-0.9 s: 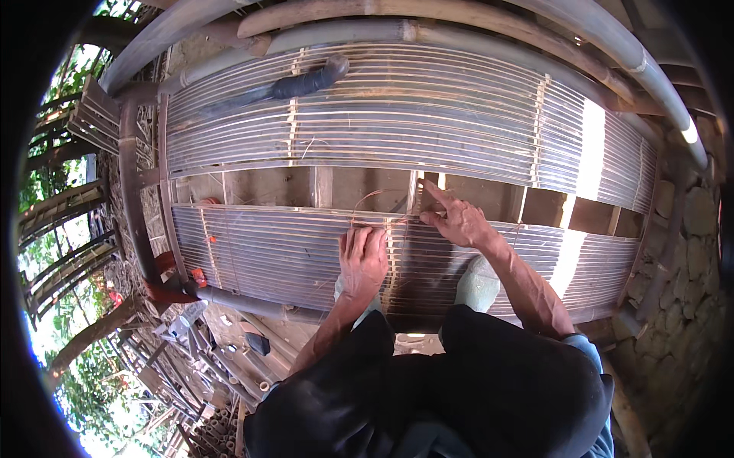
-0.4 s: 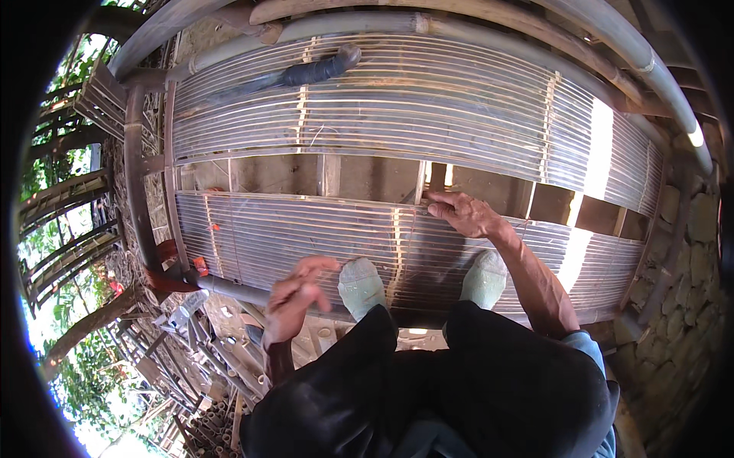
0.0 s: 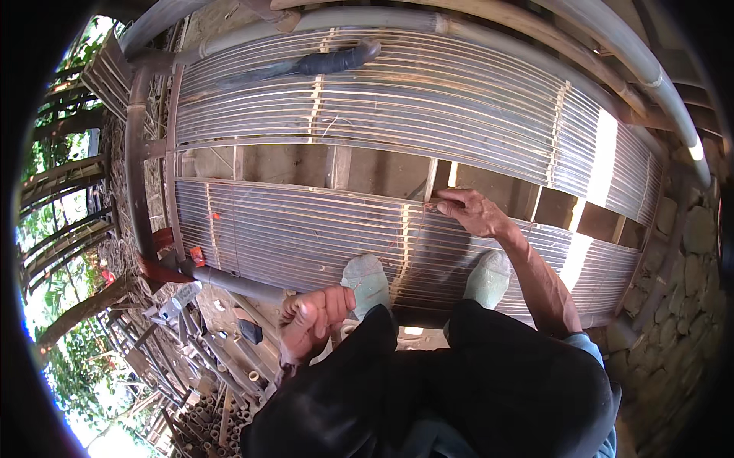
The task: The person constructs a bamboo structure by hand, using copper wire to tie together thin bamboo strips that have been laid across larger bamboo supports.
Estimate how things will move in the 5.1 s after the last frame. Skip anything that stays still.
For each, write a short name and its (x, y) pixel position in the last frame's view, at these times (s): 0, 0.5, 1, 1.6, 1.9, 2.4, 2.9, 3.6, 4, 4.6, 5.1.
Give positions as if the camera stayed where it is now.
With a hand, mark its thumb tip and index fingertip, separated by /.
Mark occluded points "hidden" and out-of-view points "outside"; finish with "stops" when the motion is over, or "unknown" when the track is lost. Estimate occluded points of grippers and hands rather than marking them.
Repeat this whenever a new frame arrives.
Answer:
thin copper wire: (384, 252) (422, 207) (434, 199) (442, 207) (448, 212) (444, 203) (432, 200) (433, 200) (431, 198) stops
left hand: (303, 304)/(319, 336) (303, 256)/(296, 248) (426, 194)/(417, 200) (442, 206)/(436, 205) (446, 215)/(443, 221) (434, 200)/(433, 198) (428, 201)/(431, 190) (427, 201)/(422, 183) (425, 200)/(419, 180) stops
right hand: (438, 206)/(433, 194) (431, 209)/(434, 201) (451, 191)/(452, 185) (454, 220)/(445, 191) (455, 219)/(452, 198) (460, 204)/(459, 206) (437, 202)/(446, 197) (441, 204)/(444, 198) (441, 202)/(444, 198) (436, 204)/(438, 197) (435, 205)/(437, 202)

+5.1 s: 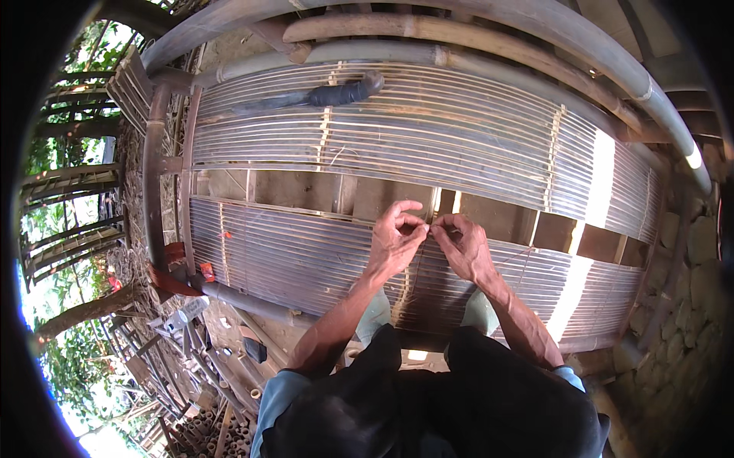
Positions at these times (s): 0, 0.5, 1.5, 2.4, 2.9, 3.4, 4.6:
thin copper wire: (429, 227) (428, 226) (421, 242) (424, 241) (417, 249) (417, 257) (402, 241)
left hand: (425, 228)/(418, 204) (426, 226)/(424, 215) (422, 238)/(425, 232) (421, 245)/(424, 237) (414, 260)/(412, 260) (414, 264)/(415, 263) (333, 293)/(341, 304)
right hand: (436, 231)/(438, 228) (434, 231)/(436, 224) (442, 245)/(443, 235) (445, 247)/(446, 243) (435, 274)/(437, 272) (435, 283)/(434, 275) (458, 231)/(462, 225)

